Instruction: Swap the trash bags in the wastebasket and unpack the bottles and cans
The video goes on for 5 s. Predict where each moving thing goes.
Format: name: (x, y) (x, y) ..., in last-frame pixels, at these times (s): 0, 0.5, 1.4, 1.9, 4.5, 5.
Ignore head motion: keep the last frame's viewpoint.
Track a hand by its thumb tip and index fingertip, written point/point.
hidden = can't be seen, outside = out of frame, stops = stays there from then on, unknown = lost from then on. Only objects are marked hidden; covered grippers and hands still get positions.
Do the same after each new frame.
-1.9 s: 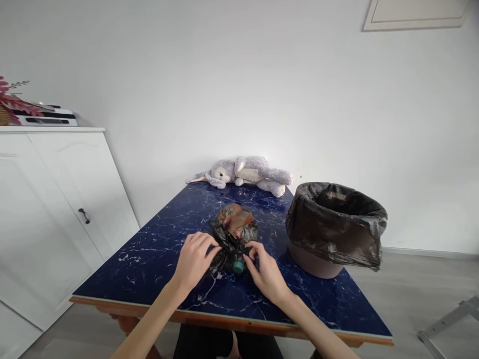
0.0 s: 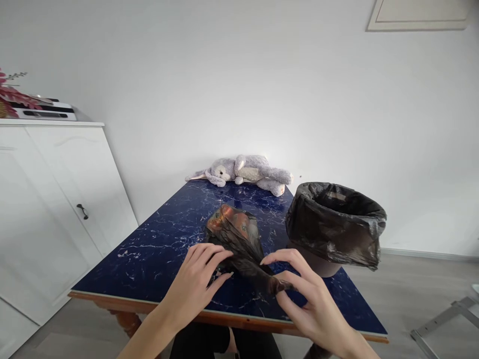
black plastic trash bag: (237, 247) (240, 269) (233, 266) (230, 264) (233, 251) (232, 253)
left hand: (229, 273)/(234, 259) (241, 327)/(255, 321) unknown
right hand: (281, 284)/(271, 292) (296, 295)/(285, 309) (276, 282)/(259, 260) (259, 268)/(254, 248) stops

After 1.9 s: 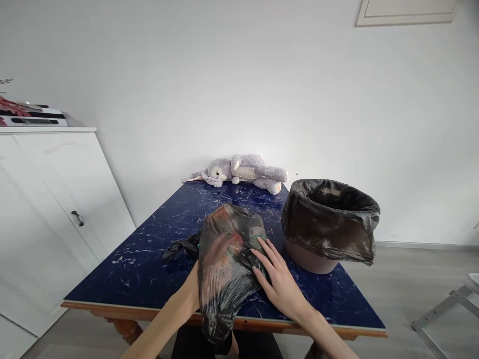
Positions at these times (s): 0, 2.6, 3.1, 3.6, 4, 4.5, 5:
black plastic trash bag: (227, 267) (229, 253) (228, 255) (228, 254) (222, 258) stops
orange soda can: hidden hidden hidden (174, 234) (126, 236) (148, 234) (151, 229)

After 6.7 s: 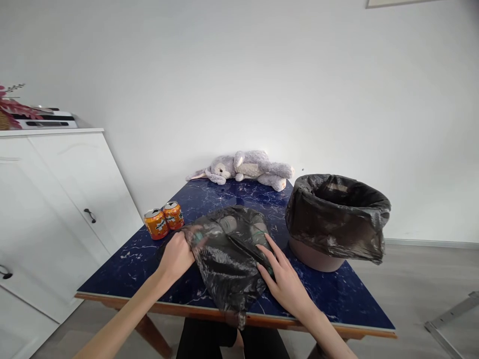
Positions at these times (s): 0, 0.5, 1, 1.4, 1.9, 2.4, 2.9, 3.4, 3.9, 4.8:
black plastic trash bag: (227, 257) (226, 258) (225, 259) (223, 258) (224, 257) (229, 261) (232, 255) (237, 262) (237, 271) (235, 273)
clear water bottle with teal cap: (212, 232) (109, 240) (129, 231) (135, 227) stops
clear water bottle with teal cap: hidden hidden hidden hidden hidden (262, 249) (259, 253) (247, 254) (221, 246) (157, 225)
left hand: (203, 239)/(203, 234) (102, 208)/(95, 209) (133, 202)/(125, 206) (134, 219)/(122, 211) (223, 273)/(238, 254) (251, 270)/(262, 255) (263, 275)/(271, 247) (242, 274)/(254, 255) unknown

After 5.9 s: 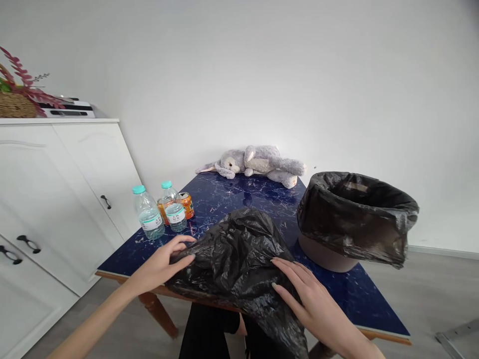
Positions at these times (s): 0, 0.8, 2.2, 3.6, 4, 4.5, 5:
black plastic trash bag: (239, 267) (215, 282) (235, 262) (246, 260) (244, 257) (242, 262) (237, 271)
left hand: (192, 256)/(197, 241) (200, 263)/(205, 249) (193, 246)/(192, 248) (233, 245)/(235, 230) (215, 269)/(222, 244) (173, 289)/(199, 279) (210, 334)/(231, 315)
right hand: (276, 289)/(268, 262) (248, 258)/(249, 247) (299, 276)/(298, 283) (264, 268)/(265, 248) (267, 261)/(262, 242) (199, 303)/(204, 261) (253, 271)/(240, 257)

